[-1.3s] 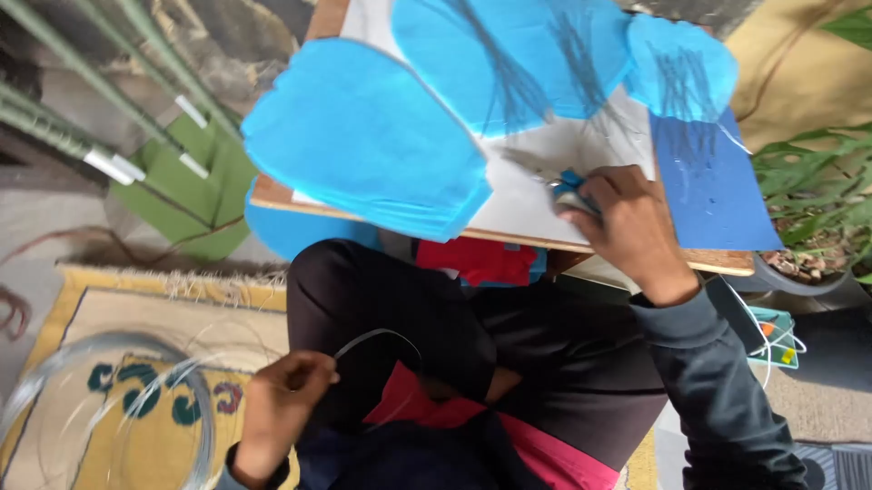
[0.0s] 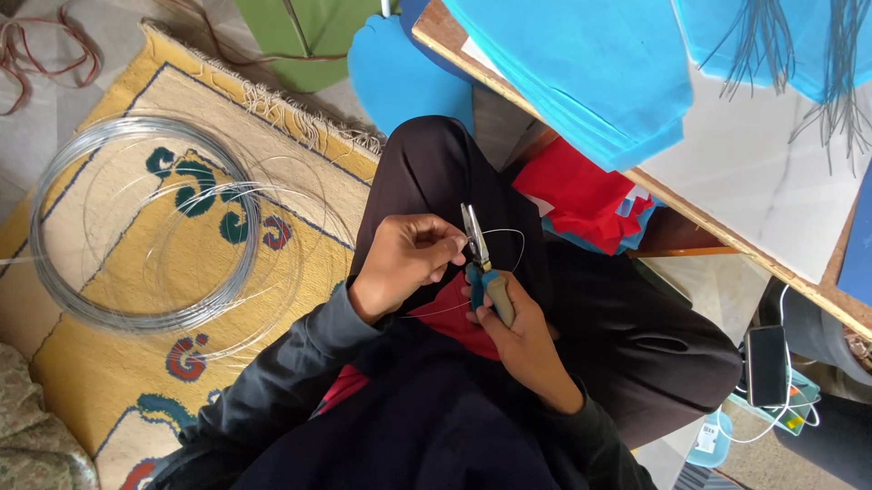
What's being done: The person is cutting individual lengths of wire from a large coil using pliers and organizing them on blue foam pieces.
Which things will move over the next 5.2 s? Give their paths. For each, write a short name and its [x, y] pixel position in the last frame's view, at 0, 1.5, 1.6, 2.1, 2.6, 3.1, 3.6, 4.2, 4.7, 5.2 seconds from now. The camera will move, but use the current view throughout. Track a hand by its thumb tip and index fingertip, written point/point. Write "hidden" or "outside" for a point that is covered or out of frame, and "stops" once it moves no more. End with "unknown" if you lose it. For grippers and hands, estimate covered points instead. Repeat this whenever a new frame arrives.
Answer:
blue and grey needle-nose pliers: [481, 268] [488, 265] [488, 265] [490, 260] [492, 253] [509, 277] [531, 296] [770, 200] [772, 191] [780, 209]
length of thin silver wire: hidden hidden hidden hidden hidden [421, 238] [424, 244] [412, 238] [418, 237] [436, 255]
long silver wire strand with coil: [518, 234] [522, 240] [522, 242] [520, 239] [529, 232] [544, 264] [550, 280] [564, 274] [571, 278] [560, 327]
left hand: [457, 243]/[465, 242] [461, 250]/[473, 250] [460, 250]/[474, 250] [464, 243]/[474, 243] [465, 252]/[474, 256] [512, 255]/[522, 241] [513, 266]/[523, 262] [537, 252]/[547, 247] [551, 248]/[554, 246] [575, 259]/[588, 238]
right hand: [478, 304]/[482, 307] [455, 284]/[472, 280] [462, 280]/[479, 278] [468, 272]/[476, 283] [491, 267]/[495, 257] [496, 300]/[486, 314] [518, 360]/[463, 319] [762, 234]/[804, 195] [752, 224]/[800, 182] [601, 271]/[577, 269]

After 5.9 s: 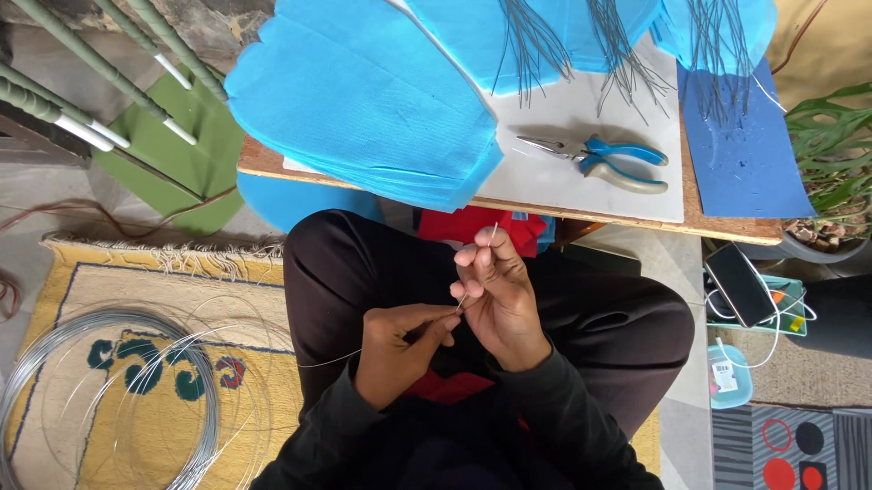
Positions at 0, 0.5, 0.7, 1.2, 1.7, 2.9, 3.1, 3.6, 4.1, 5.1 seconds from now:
length of thin silver wire: [347, 355] [327, 361] [340, 299] [334, 314] [342, 242] [366, 229] [366, 232] [360, 229] [373, 230] [389, 288]
long silver wire strand with coil: [466, 299] [458, 302] [455, 302] [406, 301] [433, 349] [443, 352] [444, 351] [432, 358] [431, 362] [446, 312]
left hand: [451, 326]/[460, 312] [448, 321]/[442, 297] [480, 340]/[468, 339] [472, 411]/[452, 393] [240, 215]/[243, 189] [267, 110]/[278, 110] [267, 101]/[273, 101] [264, 91]/[274, 93] [307, 79]/[305, 69] [395, 210]/[398, 210]
right hand: [484, 255]/[479, 238] [494, 245]/[490, 228] [451, 250]/[437, 259] [376, 335]/[358, 329] [402, 308]/[391, 297] [423, 308]/[410, 296] [423, 312]/[413, 296] [413, 315]/[409, 302] [412, 315]/[408, 307] [452, 255]/[448, 238]

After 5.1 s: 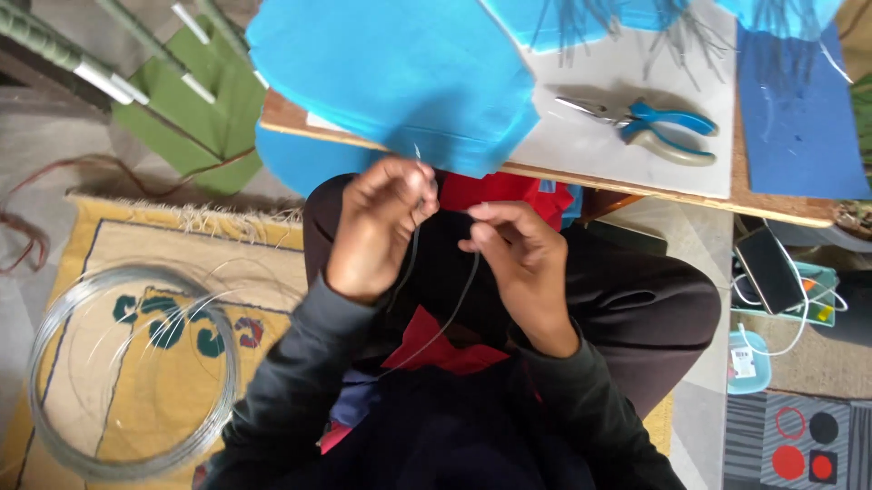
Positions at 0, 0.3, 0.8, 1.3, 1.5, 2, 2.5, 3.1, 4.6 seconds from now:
length of thin silver wire: [410, 259] [443, 257] [459, 260] [493, 215] [485, 217] [516, 171] [555, 168] [708, 133] [604, 18]
long silver wire strand with coil: [467, 286] [467, 265] [472, 270] [497, 216] [487, 219] [513, 178] [535, 196] [671, 185] [644, 258]
left hand: [418, 176]/[422, 176] [473, 201]/[466, 186] [491, 218]/[480, 205] [481, 236]/[493, 225] [473, 238]/[487, 227] [447, 245]/[470, 239] [468, 260]/[479, 247] [577, 247]/[598, 239] outside
right hand: [477, 226]/[473, 209] [478, 208]/[481, 193] [488, 207]/[483, 196] [521, 147]/[517, 150] [534, 117]/[528, 123] [594, 43]/[618, 27] [647, 7]/[644, 18] outside [651, 161]/[646, 110]

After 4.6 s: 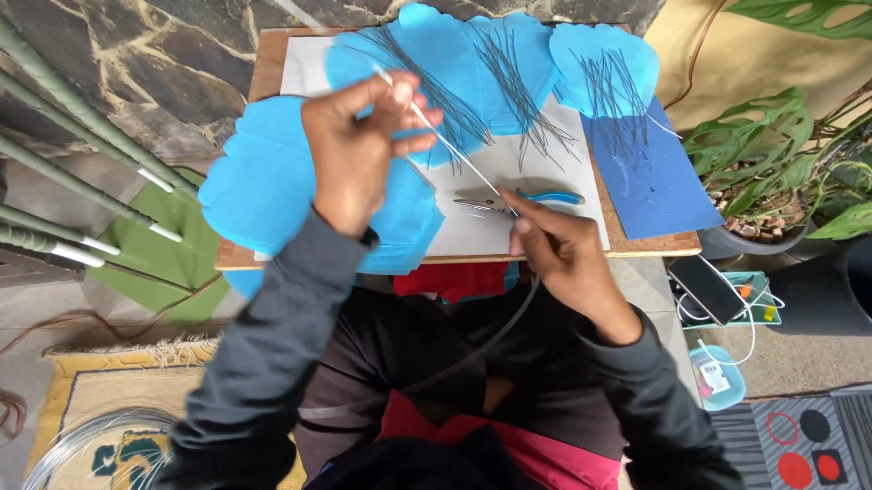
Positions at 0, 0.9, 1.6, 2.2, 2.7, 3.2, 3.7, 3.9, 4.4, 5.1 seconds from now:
blue and grey needle-nose pliers: [515, 204] [524, 207] [428, 318] [392, 272] [389, 275] [395, 275] [397, 262] [399, 261] [413, 258] [445, 252]
length of thin silver wire: [443, 142] [234, 225] [261, 245] [242, 286] [222, 305] [222, 312] [220, 313] [219, 312] [239, 307] [242, 184]
length of thin silver wire: hidden hidden hidden hidden hidden hidden hidden hidden [210, 347] [226, 202]
long silver wire strand with coil: [525, 302] [463, 295] [445, 284] [452, 289] [455, 297] [461, 299] [449, 281] [459, 285] [473, 300] [451, 370]
left hand: [412, 91]/[414, 91] [339, 213]/[342, 202] [320, 225]/[331, 226] [316, 250]/[317, 234] [313, 254]/[315, 240] [314, 256]/[316, 244] [318, 251]/[322, 239] [323, 251]/[326, 238] [330, 251]/[333, 240] [335, 212]/[340, 203]
right hand: [516, 226]/[500, 191] [531, 236]/[542, 209] [437, 364]/[426, 348] [384, 310]/[393, 306] [377, 313]/[386, 309] [384, 314]/[385, 310] [382, 284]/[393, 283] [373, 284]/[385, 298] [391, 266]/[409, 284] [434, 261]/[434, 283]

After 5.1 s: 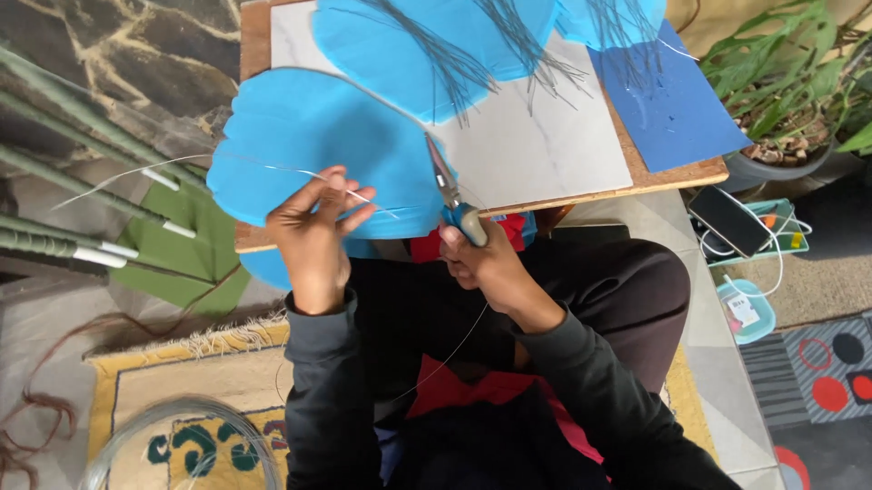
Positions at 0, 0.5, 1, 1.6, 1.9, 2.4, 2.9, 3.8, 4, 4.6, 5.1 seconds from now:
blue and grey needle-nose pliers: [455, 208] [505, 223] [511, 226] [509, 232] [509, 231] [512, 233] [513, 235] [416, 339] [413, 332] [477, 297] [541, 147]
length of thin silver wire: [238, 161] [352, 140] [352, 143] [336, 147] [342, 145] [336, 106] [271, 65] [349, 290] [344, 276] [398, 250] [417, 242]
length of thin silver wire: [225, 157] [349, 137] stops
long silver wire strand with coil: [474, 327] [487, 338] [484, 338] [480, 340] [482, 337] [482, 338] [483, 337] [433, 316] [437, 313] [448, 330] [446, 308]
left hand: [338, 180]/[341, 170] [424, 156]/[426, 154] [332, 131]/[339, 135] [248, 148]/[266, 141] [256, 140]/[263, 143] [255, 108]/[257, 101] [214, 64]/[189, 56] [402, 313]/[393, 290] [412, 324]/[409, 313] [423, 282]/[426, 272] [438, 263]/[443, 252]
right hand: [445, 219]/[448, 242] [497, 242]/[489, 253] [501, 246]/[492, 254] [500, 264]/[494, 262] [499, 264]/[495, 265] [500, 266]/[495, 264] [501, 270]/[496, 267] [424, 380]/[433, 382] [423, 371]/[430, 373] [503, 340]/[447, 313] [554, 172]/[545, 125]

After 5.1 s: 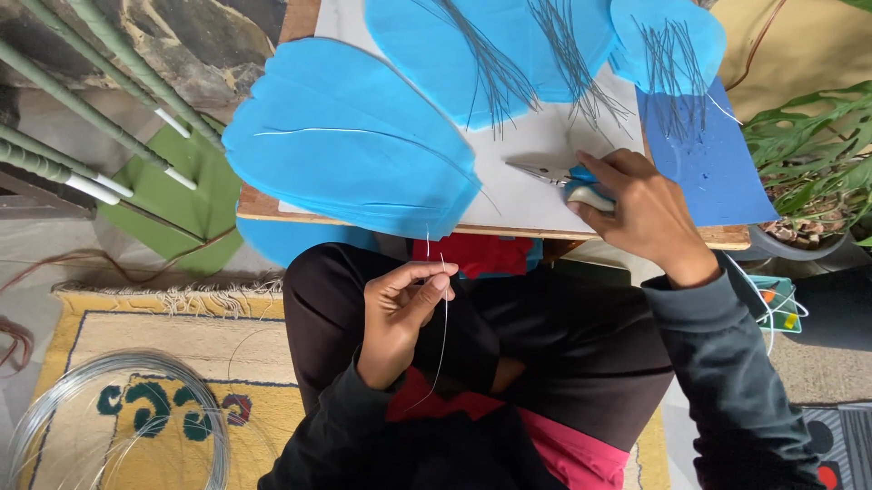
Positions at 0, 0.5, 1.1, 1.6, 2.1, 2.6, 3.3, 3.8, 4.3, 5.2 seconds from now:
length of thin silver wire: [428, 252] [435, 244] [456, 272] [435, 284] [441, 276] [424, 270] [417, 261] [381, 191] [448, 237] [450, 244]
long silver wire strand with coil: [444, 327] [451, 321] [481, 291] [483, 279] [486, 274] [477, 263] [479, 249] [451, 287] [455, 247] [454, 255]
left hand: [445, 278]/[453, 267] [449, 272]/[460, 260] [483, 308]/[483, 294] [466, 312]/[470, 304] [465, 309]/[471, 297] [445, 296]/[450, 283] [437, 282]/[438, 279] [382, 213]/[363, 188] [440, 254]/[462, 230] [439, 259]/[473, 261]
right hand: [580, 208]/[580, 158] [564, 194]/[563, 154] [496, 235]/[491, 227] [528, 222]/[533, 210] [526, 224]/[524, 209] [558, 213]/[563, 200] [579, 204]/[585, 190] [514, 232]/[512, 211] [457, 238]/[449, 214] [453, 242]/[449, 220]

